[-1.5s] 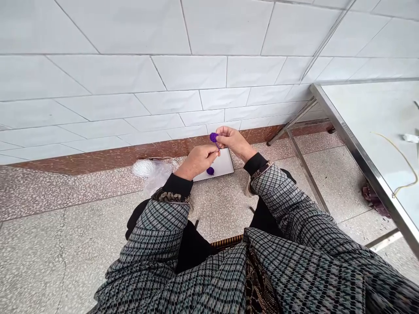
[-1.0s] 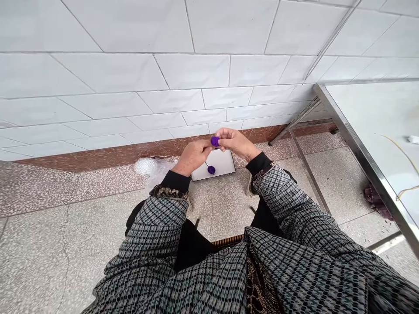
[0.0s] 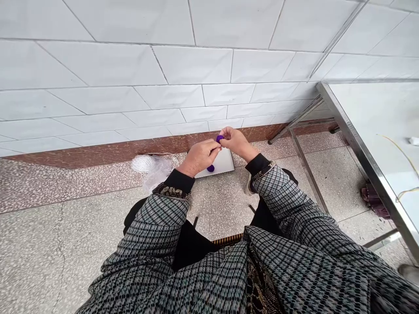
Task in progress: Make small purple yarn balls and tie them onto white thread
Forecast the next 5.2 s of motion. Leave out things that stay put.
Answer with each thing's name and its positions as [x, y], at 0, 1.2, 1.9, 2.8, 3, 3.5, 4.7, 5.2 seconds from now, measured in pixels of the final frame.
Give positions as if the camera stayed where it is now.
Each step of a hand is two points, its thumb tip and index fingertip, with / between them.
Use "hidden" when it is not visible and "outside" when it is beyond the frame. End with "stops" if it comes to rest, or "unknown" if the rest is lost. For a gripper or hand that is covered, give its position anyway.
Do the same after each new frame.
small purple yarn ball: [220, 139] [212, 147] [214, 149] [215, 143] [219, 135] [219, 131] [215, 149] [216, 152]
left hand: [218, 148]/[220, 153] [207, 140]/[208, 145] [211, 144]/[213, 148] [212, 141]/[213, 143] [219, 149]/[220, 153] [215, 147]/[217, 151] [208, 143]/[210, 148] [210, 144]/[212, 149]
right hand: [218, 142]/[220, 138] [214, 150]/[214, 145] [215, 152]/[215, 149] [211, 145]/[213, 142] [215, 136]/[220, 134] [216, 133]/[220, 132] [213, 151]/[215, 146] [216, 154]/[217, 151]

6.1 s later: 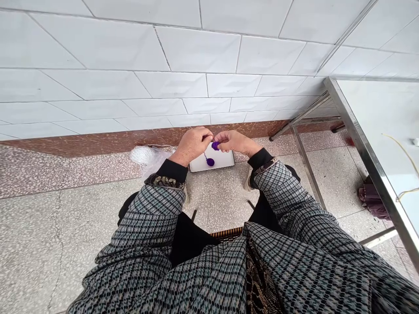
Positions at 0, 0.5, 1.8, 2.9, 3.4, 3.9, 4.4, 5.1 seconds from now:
small purple yarn ball: [215, 146] [220, 136] [219, 144] [219, 131] [216, 143] [215, 131] [222, 128] [221, 132]
left hand: [210, 138]/[211, 142] [218, 143]/[216, 149] [216, 143]/[217, 148] [218, 145]/[218, 150] [211, 139]/[212, 145] [214, 134]/[211, 143] [217, 140]/[216, 146] [221, 145]/[219, 151]
right hand: [217, 150]/[214, 145] [220, 141]/[221, 137] [220, 147]/[219, 143] [217, 134]/[217, 127] [216, 147]/[216, 143] [210, 133]/[217, 130] [216, 130]/[221, 127] [217, 134]/[221, 131]

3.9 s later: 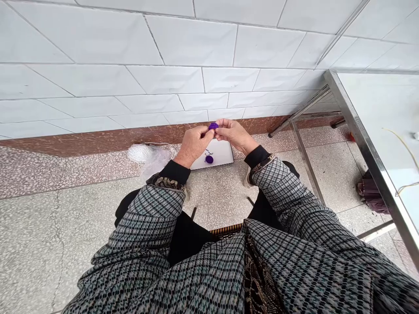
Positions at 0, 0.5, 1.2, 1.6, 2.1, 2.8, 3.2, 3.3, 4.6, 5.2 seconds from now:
small purple yarn ball: [213, 127] [220, 125] [219, 129] [218, 124] [213, 127] [210, 129] [220, 133] [221, 131] stops
left hand: [212, 131]/[209, 140] [215, 137]/[215, 143] [219, 142]/[218, 148] [218, 143]/[216, 149] [215, 145]/[211, 152] [217, 150]/[215, 157] [216, 140]/[214, 145] [219, 144]/[217, 148] [221, 148]/[219, 154] [220, 148]/[219, 154]
right hand: [208, 129]/[215, 126] [214, 127]/[219, 124] [215, 131]/[220, 128] [215, 126]/[219, 123] [210, 128]/[215, 124] [207, 133]/[212, 128] [217, 136]/[220, 132] [217, 131]/[221, 128] stops

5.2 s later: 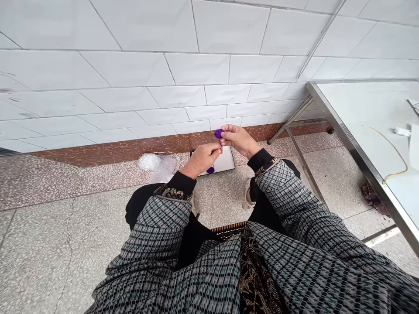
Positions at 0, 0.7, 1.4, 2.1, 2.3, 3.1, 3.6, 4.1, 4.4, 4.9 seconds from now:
small purple yarn ball: [219, 133] [221, 137] [221, 151] [220, 155] [220, 135] [218, 139] [216, 152] [221, 141] [216, 150] [218, 151]
left hand: [220, 150]/[219, 155] [222, 152]/[222, 157] [216, 148]/[217, 154] [215, 149]/[215, 155] [214, 146]/[214, 152] [215, 148]/[215, 153] [210, 144]/[213, 148] [220, 153]/[222, 157] [209, 144]/[213, 147] [213, 146]/[215, 151]
right hand: [216, 135]/[221, 132] [218, 140]/[221, 136] [223, 156]/[218, 152] [221, 158]/[219, 154] [217, 139]/[221, 134] [215, 142]/[219, 137] [216, 156]/[215, 151] [220, 144]/[221, 139] [216, 154]/[215, 147] [219, 154]/[218, 149]

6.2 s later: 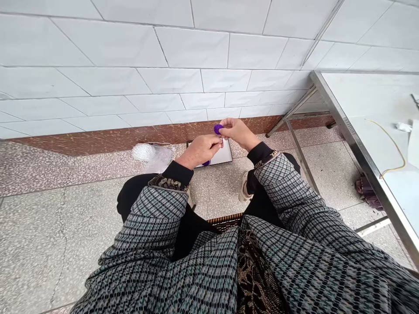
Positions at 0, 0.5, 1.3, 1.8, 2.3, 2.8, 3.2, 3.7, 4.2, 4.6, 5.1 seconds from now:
small purple yarn ball: [218, 129] [214, 137] [214, 134] [219, 134] [219, 126] [216, 141] [216, 128] [215, 139] [217, 126] [214, 141] [219, 131]
left hand: [219, 144]/[220, 149] [206, 132]/[210, 135] [207, 133]/[212, 136] [214, 140]/[216, 145] [217, 140]/[220, 145] [209, 135]/[212, 139] [214, 139]/[217, 143] [208, 133]/[211, 137] [216, 138]/[217, 143] [208, 134]/[210, 138] [218, 142]/[220, 147]
right hand: [216, 131]/[219, 128] [213, 142]/[214, 134] [213, 139]/[213, 132] [219, 140]/[219, 133] [216, 128]/[220, 124] [217, 145]/[215, 140] [212, 130]/[216, 127] [215, 144]/[213, 138] [213, 127]/[217, 125] [214, 145]/[215, 140] [215, 135]/[218, 130]

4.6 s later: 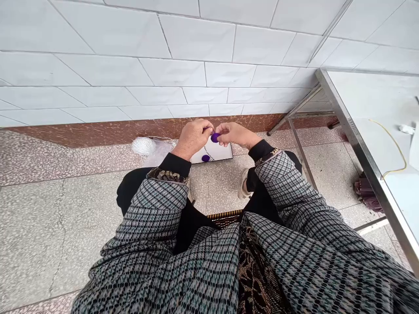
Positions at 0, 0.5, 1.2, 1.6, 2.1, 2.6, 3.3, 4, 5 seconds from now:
small purple yarn ball: [215, 137] [221, 127] [216, 131] [222, 130] [221, 121] [218, 127] [218, 126] [217, 140] [220, 130]
left hand: [209, 129]/[212, 133] [219, 138]/[221, 143] [211, 128]/[213, 133] [217, 134]/[219, 139] [221, 142]/[221, 147] [211, 128]/[213, 133] [212, 131]/[214, 137] [213, 134]/[215, 137] [216, 133]/[216, 138]
right hand: [215, 141]/[217, 136] [217, 131]/[220, 125] [214, 136]/[215, 129] [220, 136]/[221, 129] [217, 124]/[223, 119] [214, 131]/[217, 125] [214, 130]/[216, 122] [219, 146]/[216, 139] [219, 134]/[220, 128]

